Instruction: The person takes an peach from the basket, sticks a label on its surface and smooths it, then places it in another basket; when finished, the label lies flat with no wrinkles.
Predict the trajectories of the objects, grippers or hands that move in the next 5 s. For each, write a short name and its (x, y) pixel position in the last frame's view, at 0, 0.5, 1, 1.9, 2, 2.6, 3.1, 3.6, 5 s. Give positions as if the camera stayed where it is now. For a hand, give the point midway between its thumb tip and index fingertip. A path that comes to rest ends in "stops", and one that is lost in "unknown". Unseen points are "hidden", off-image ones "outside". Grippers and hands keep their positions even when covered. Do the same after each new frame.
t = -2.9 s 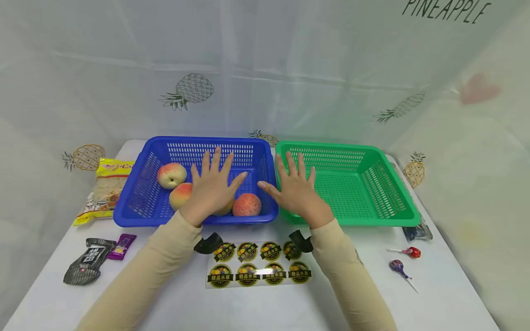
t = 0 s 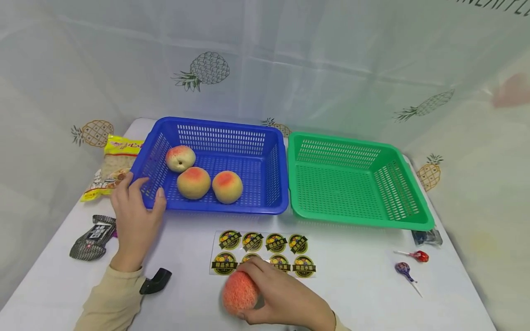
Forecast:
sheet of fruit labels: (263, 254) (263, 254) (263, 254) (263, 254) (263, 254) (267, 248) (276, 248) stops
round black and gold label: (229, 239) (229, 239) (229, 239) (229, 239) (229, 239) (238, 235) (245, 234) (242, 237) (267, 223)
round black and gold label: (253, 241) (253, 241) (253, 241) (253, 241) (253, 241) (260, 239) hidden hidden (267, 239)
left hand: (149, 187) (145, 185) (145, 185) (166, 218) (191, 235) (227, 245) (233, 241) (233, 244) (254, 301)
right hand: (237, 299) (234, 303) (242, 299) (253, 286) (261, 271) (261, 248) (246, 242) (242, 244) (277, 226)

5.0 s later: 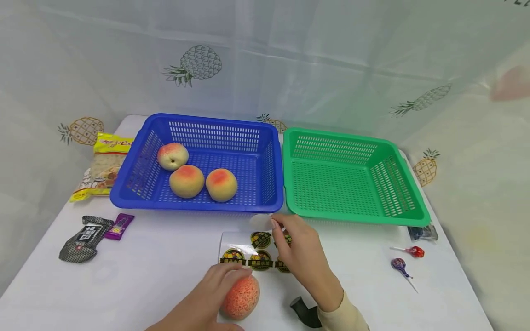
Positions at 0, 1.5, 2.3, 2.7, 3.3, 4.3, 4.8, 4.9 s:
red speckled peach: (241, 296) (241, 231) (244, 235) (248, 225) (252, 235) (281, 180) (321, 181) (323, 188)
round black and gold label: (262, 222) (254, 222) (258, 219) (261, 218) (269, 231) (296, 178) (330, 182) (330, 189)
left hand: (249, 302) (247, 223) (246, 222) (252, 219) (259, 230) (293, 177) (330, 182) (330, 188)
right hand: (272, 225) (260, 235) (247, 252) (272, 224) (262, 222) (381, 181) (417, 195) (416, 195)

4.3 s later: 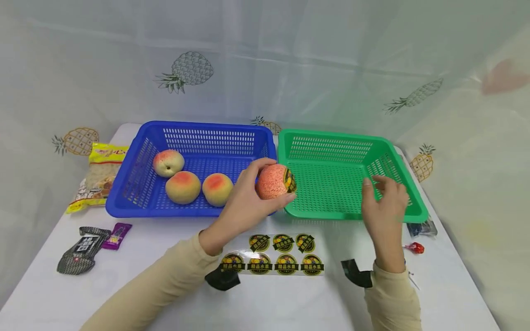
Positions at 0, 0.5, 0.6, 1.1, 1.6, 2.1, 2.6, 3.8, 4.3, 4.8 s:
red speckled peach: (274, 183) (315, 182) (318, 188) (314, 198) (309, 199) (302, 200) stops
yellow peach with red blush: (217, 189) (217, 189) (217, 189) (217, 189) (217, 189) (217, 189) (217, 189) (214, 190) (224, 182) (250, 274)
round black and gold label: (289, 181) (325, 183) (326, 189) hidden hidden hidden hidden hidden hidden hidden
left hand: (286, 180) (325, 183) (326, 188) (321, 196) (320, 201) (230, 175) (140, 187) (137, 188) (136, 189) (138, 195)
right hand: (375, 179) (412, 192) stops

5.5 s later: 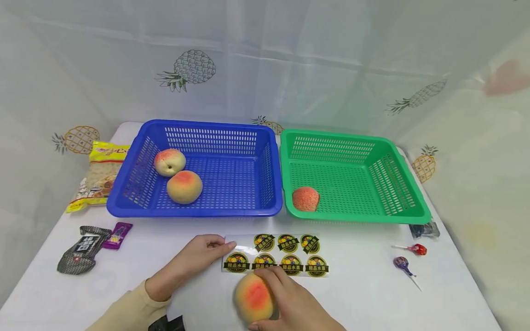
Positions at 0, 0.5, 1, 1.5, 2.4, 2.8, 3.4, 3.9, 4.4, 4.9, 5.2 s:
yellow peach with red blush: (254, 298) (252, 286) (251, 284) (251, 284) (251, 284) (251, 284) (257, 283) (248, 252) (250, 256) (248, 259) (248, 261)
sheet of fruit labels: (276, 254) (270, 241) (268, 238) (270, 242) (269, 244) (266, 243) (272, 242) stops
round black and gold label: (264, 242) (258, 229) (258, 227) (260, 232) (272, 227) (276, 227) (280, 232) (283, 225) (266, 234) (263, 247) (263, 245)
left hand: (230, 250) (225, 230) (237, 239) (242, 244) (237, 243) (219, 239) (265, 287) (246, 244) (253, 233) (252, 239) (250, 238)
right hand: (252, 302) (250, 293) (257, 264) (258, 242) (269, 233) (283, 236) (294, 235) (297, 227) (277, 241) (261, 262) (252, 276)

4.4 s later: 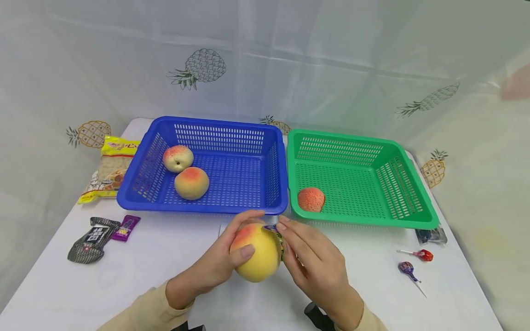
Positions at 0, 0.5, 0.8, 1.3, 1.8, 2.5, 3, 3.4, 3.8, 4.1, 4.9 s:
yellow peach with red blush: (255, 253) (253, 256) (253, 257) (251, 251) (260, 258) (268, 258) (304, 162) (318, 163) (314, 174) (313, 176) (309, 176)
round black and gold label: (272, 231) (269, 243) (269, 242) (266, 237) (281, 251) (285, 253) (318, 158) hidden hidden hidden hidden
left hand: (259, 231) (257, 237) (255, 235) (250, 239) (256, 252) (275, 253) (314, 161) (327, 160) (324, 175) (322, 177) (256, 156)
right hand: (283, 238) (266, 259) (257, 272) (272, 264) (270, 240) (293, 231) (430, 199) (431, 203) stops

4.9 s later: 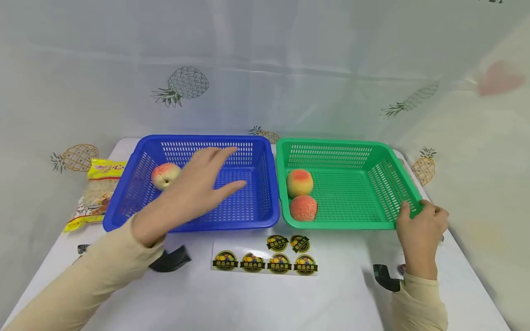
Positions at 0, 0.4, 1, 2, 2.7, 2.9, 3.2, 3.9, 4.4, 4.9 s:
yellow peach with red blush: (181, 200) (181, 200) (176, 204) (204, 195) (263, 295) stops
left hand: (240, 169) (144, 200) (138, 208) (141, 206) (142, 206) (144, 205) (203, 245) (263, 246) (260, 248) (264, 256)
right hand: (423, 204) (393, 180) (172, 187) (201, 198) (261, 301) (259, 300) (259, 299) (291, 268) (282, 256) (275, 251)

